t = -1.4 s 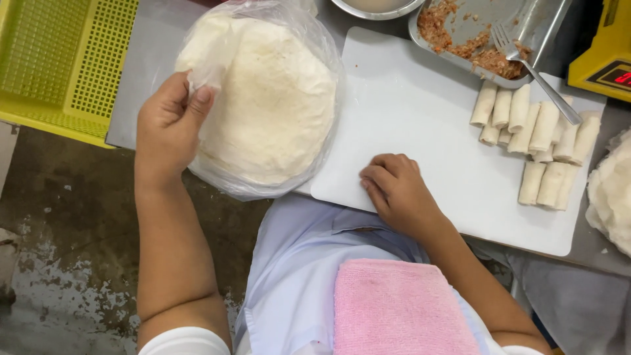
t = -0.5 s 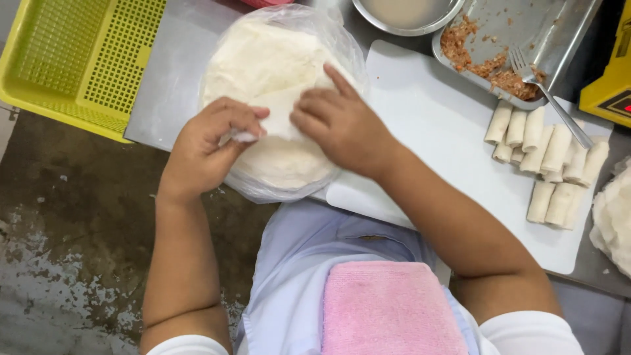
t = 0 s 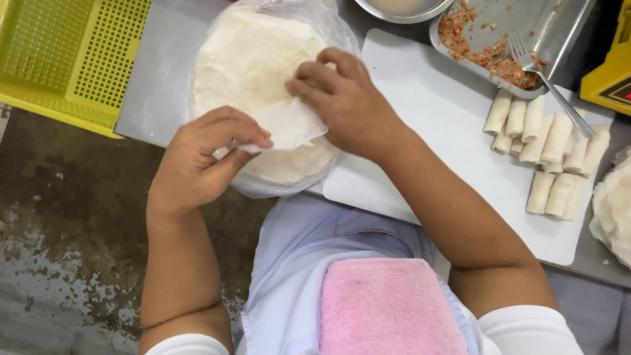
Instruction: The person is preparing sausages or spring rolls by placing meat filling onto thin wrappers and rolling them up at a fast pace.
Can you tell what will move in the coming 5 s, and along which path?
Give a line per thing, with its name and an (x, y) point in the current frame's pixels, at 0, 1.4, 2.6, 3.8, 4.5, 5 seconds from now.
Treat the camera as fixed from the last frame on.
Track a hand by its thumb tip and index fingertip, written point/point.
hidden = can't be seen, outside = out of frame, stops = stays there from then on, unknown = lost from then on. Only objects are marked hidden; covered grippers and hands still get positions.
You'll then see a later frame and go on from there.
thin spring roll wrapper: (288, 125) (314, 176) (428, 69) (480, 122) (413, 152) (412, 156)
metal fork: (548, 85) (548, 85) (548, 85) (548, 85) (548, 85) (538, 75)
left hand: (257, 149)/(269, 149) (282, 180)/(298, 171) (396, 49)/(410, 47) (491, 132)/(494, 117) (418, 216)/(415, 211) (446, 202)/(461, 160)
right hand: (308, 112)/(292, 80) (326, 157)/(305, 166) (439, 88)/(454, 54) (486, 153)/(530, 75) (466, 178)/(457, 175) (561, 110)/(558, 96)

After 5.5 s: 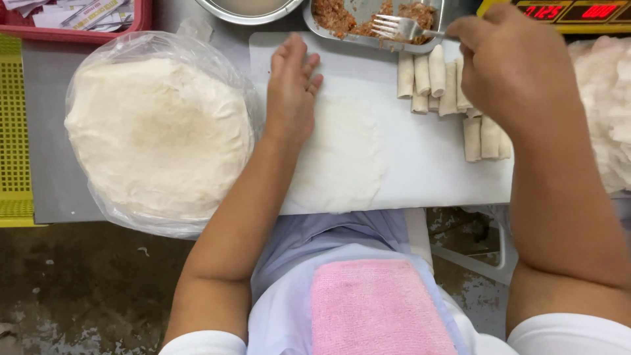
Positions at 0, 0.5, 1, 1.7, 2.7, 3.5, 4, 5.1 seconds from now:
thin spring roll wrapper: (335, 154) (335, 154) (335, 154) (331, 147) (329, 150) (337, 134) (333, 135) (329, 127)
metal fork: (424, 33) (426, 32) (447, 28) (396, 152) (379, 160) (398, 85) (414, 23) (414, 23)
portion of meat filling: hidden hidden (421, 28) (351, 159) (337, 177) (334, 159) hidden hidden
left hand: (297, 41)/(302, 40) (285, 11)/(306, 19) (305, 22)/(314, 32) (326, 199)/(310, 167) (321, 200)/(327, 205) (317, 140)/(314, 130) (327, 182)/(328, 167) (306, 164)/(309, 157)
right hand: (477, 40)/(453, 26) (487, 46)/(452, 28) (503, 56)/(473, 41) (424, 151)/(421, 151) (419, 164)/(402, 158) (429, 44)/(425, 42) (347, 174)/(347, 166) (332, 159)/(322, 146)

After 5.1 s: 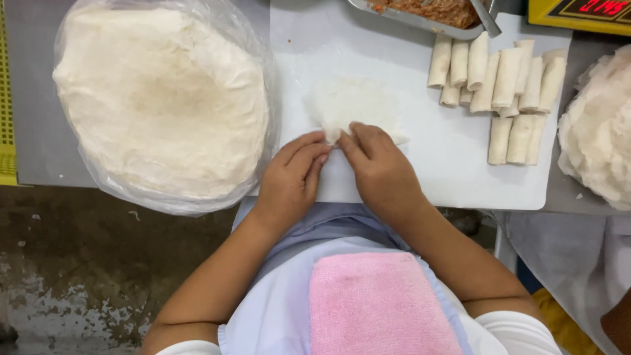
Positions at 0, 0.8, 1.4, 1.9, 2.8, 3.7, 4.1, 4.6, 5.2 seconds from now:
thin spring roll wrapper: (353, 113) (355, 111) (358, 109) (356, 104) (347, 163) (348, 174) (348, 166) stops
left hand: (326, 153)/(329, 144) (346, 152)/(363, 135) (354, 125)/(354, 122) (352, 129)/(349, 118) (343, 182)/(339, 175) stops
right hand: (354, 149)/(345, 133) (368, 158)/(358, 149) (365, 135)/(369, 129) (367, 106)/(367, 92) outside (358, 162)/(308, 135) (422, 169)/(361, 158) (398, 166)/(335, 163) (365, 180)/(357, 164)

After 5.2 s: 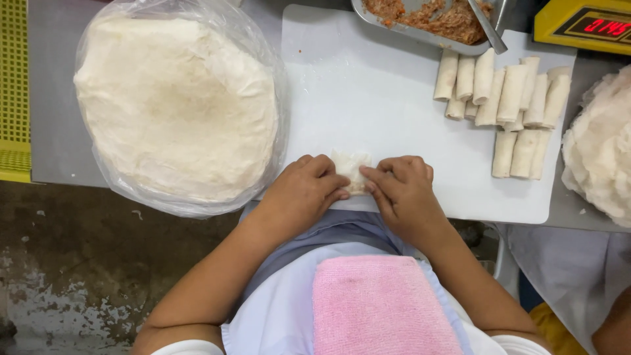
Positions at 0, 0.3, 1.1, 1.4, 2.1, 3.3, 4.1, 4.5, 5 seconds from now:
thin spring roll wrapper: (352, 174) (351, 174) (352, 170) (355, 165) (366, 172) (561, 95) (552, 93) stops
metal fork: (480, 16) (480, 16) (480, 16) (480, 16) (480, 16) (480, 16) outside outside outside
left hand: (347, 194)/(344, 182) (345, 189)/(343, 181) (342, 156)/(335, 157) (350, 162)/(345, 156) (361, 183)/(365, 161) (319, 184)/(325, 176) (201, 167)/(196, 150) (165, 144)/(96, 117) (90, 115)/(55, 89)
right hand: (368, 189)/(361, 173) (360, 187)/(358, 185) (364, 165)/(363, 164) (362, 155)/(362, 151) (371, 184)/(370, 161) (550, 108)/(565, 98) (461, 17)/(476, 21) (270, 134)/(268, 108) (214, 191)/(190, 150)

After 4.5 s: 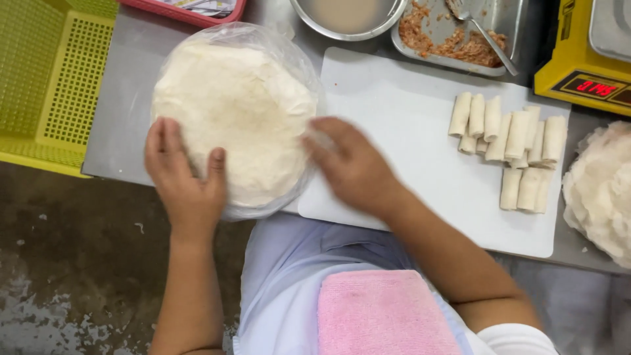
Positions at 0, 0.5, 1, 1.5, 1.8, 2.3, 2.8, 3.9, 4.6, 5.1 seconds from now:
small stack of wrappers: (235, 120) (235, 120) (236, 116) (248, 103) (227, 100) (242, 198) (390, 233) (397, 157) (396, 173) (363, 201)
thin spring roll wrapper: hidden hidden hidden hidden hidden hidden hidden (373, 188) (397, 197) (414, 197)
left hand: (222, 149)/(171, 120) (171, 118)/(147, 94) (195, 69)/(178, 57) (204, 72)/(194, 72) (214, 124)/(211, 129) (214, 220)/(232, 216) (345, 226)/(355, 230) (361, 179)/(358, 160) (366, 194)/(372, 180) (355, 164)/(364, 137)
right hand: (313, 149)/(312, 128) (253, 196)/(241, 157) (248, 193)/(242, 156) (247, 191)/(241, 156) (259, 187)/(257, 135) (303, 195)/(283, 198) (416, 224)/(413, 200) (383, 187)/(378, 180) (397, 188)/(412, 148) (482, 163)/(461, 167)

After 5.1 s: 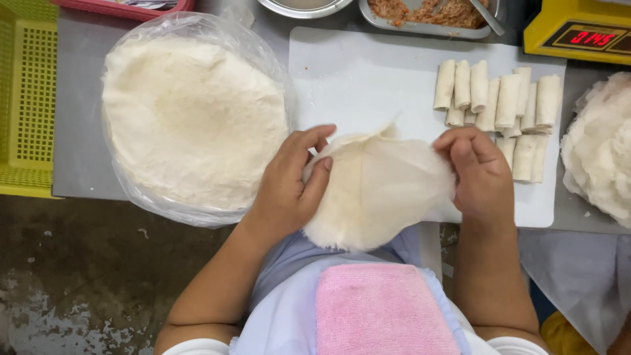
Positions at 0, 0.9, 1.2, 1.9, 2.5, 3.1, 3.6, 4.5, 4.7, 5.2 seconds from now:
metal fork: (481, 10) (481, 10) (481, 10) (481, 10) outside outside (435, 148) (439, 180) (454, 137) (504, 11)
small stack of wrappers: (345, 192) (198, 122) (156, 97) stops
thin spring roll wrapper: (399, 182) (449, 162) (437, 131) (381, 143) (386, 146) (386, 146) (382, 142) (381, 143) (381, 143) (392, 125)
portion of meat filling: hidden hidden hidden hidden hidden hidden (393, 157) (377, 178) (377, 178) (378, 158)
left hand: (326, 157)/(332, 127) (93, 101)/(105, 114) (327, 206)/(297, 122) (361, 192)/(341, 197) (367, 51)/(368, 47) (348, 5)/(367, 13) (365, 191)/(355, 164) (356, 199)/(353, 202) (361, 202)/(357, 204) (357, 135)/(365, 119)
right hand: (469, 138)/(447, 144) (529, 142)/(522, 153) (454, 127)/(446, 102) (468, 156)/(466, 144) (480, 2)/outside outside (464, 161)/(452, 150) (471, 196)/(454, 182) (485, 164)/(471, 146) (451, 82)/(445, 84)

